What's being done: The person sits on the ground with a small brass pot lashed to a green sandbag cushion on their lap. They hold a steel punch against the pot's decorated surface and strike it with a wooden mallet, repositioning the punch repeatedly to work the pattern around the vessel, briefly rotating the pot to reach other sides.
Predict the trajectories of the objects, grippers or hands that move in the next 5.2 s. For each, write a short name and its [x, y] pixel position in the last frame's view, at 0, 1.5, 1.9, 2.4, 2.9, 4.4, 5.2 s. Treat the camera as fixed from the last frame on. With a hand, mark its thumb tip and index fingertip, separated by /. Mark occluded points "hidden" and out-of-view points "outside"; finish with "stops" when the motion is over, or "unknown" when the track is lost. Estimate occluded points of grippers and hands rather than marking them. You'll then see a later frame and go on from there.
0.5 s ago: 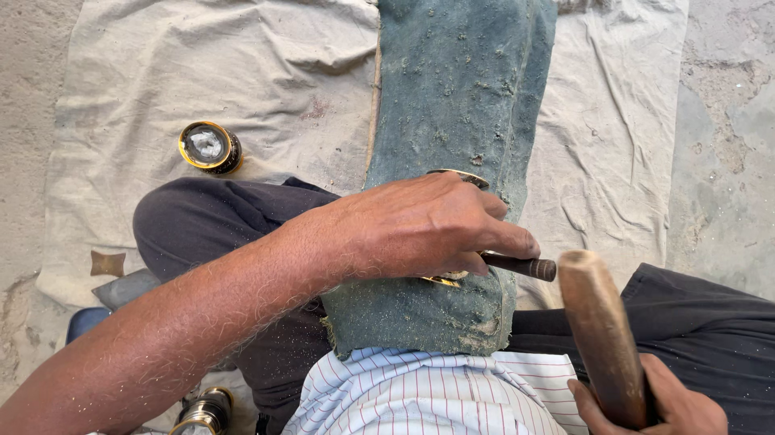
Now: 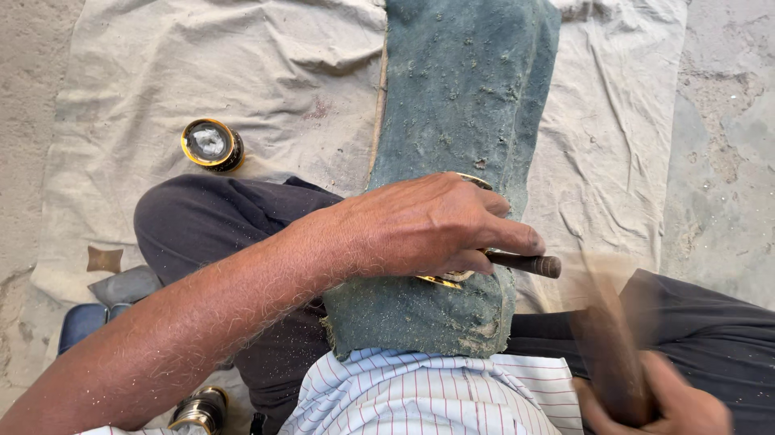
wooden mallet: [609, 344] [634, 322] [656, 296] [647, 334] [622, 317] [633, 306] [626, 305]
dark steel punch: [518, 261] [523, 252] [526, 242] [526, 263] [528, 262] [525, 246] [524, 247]
left hand: [486, 286]/[547, 249] [494, 276]/[545, 233] [502, 269]/[540, 225] [496, 282]/[544, 253] [497, 274]/[536, 246] [504, 270]/[548, 229] [500, 271]/[549, 230]
right hand: [585, 386]/[616, 368] [583, 378]/[604, 347] [588, 363]/[617, 330] [564, 368]/[597, 347] [579, 382]/[606, 350] [584, 363]/[615, 332] [595, 366]/[626, 338]

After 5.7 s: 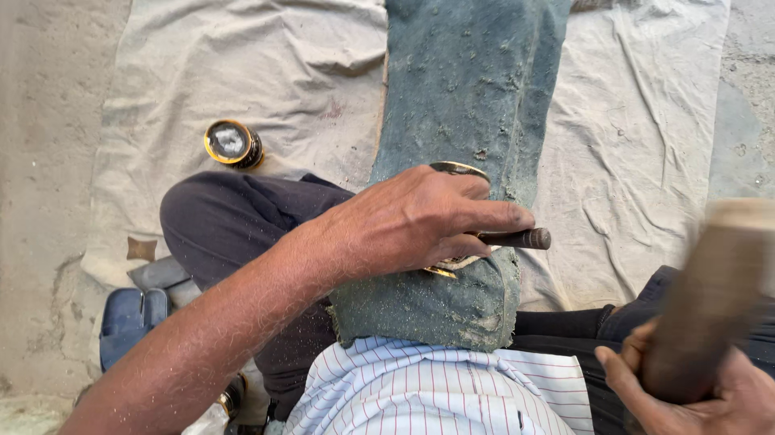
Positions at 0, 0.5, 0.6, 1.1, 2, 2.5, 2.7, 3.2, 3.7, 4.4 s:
wooden mallet: [702, 308] [724, 331] [619, 303] [662, 336] [556, 245] [667, 311] [630, 306] [656, 306] [714, 298] [673, 312]
dark steel punch: [509, 238] [508, 236] [509, 239] [511, 254] [413, 198] [510, 239] [507, 242] [501, 251] [510, 241] [511, 253]
left hand: [481, 259]/[533, 218] [484, 260]/[533, 217] [481, 262]/[531, 221] [480, 274]/[535, 242] [415, 228]/[418, 182] [477, 259]/[530, 219] [479, 265]/[533, 226] [471, 271]/[522, 240] [480, 269]/[535, 227] [476, 269]/[535, 241]
right hand: [604, 362]/[634, 334] [606, 370]/[641, 347] [607, 369]/[647, 345] [579, 366]/[610, 346] [505, 307]/[519, 271] [589, 359]/[614, 339] [620, 342]/[644, 323] [644, 327]/[668, 313] [643, 324]/[667, 307] [649, 327]/[677, 304]

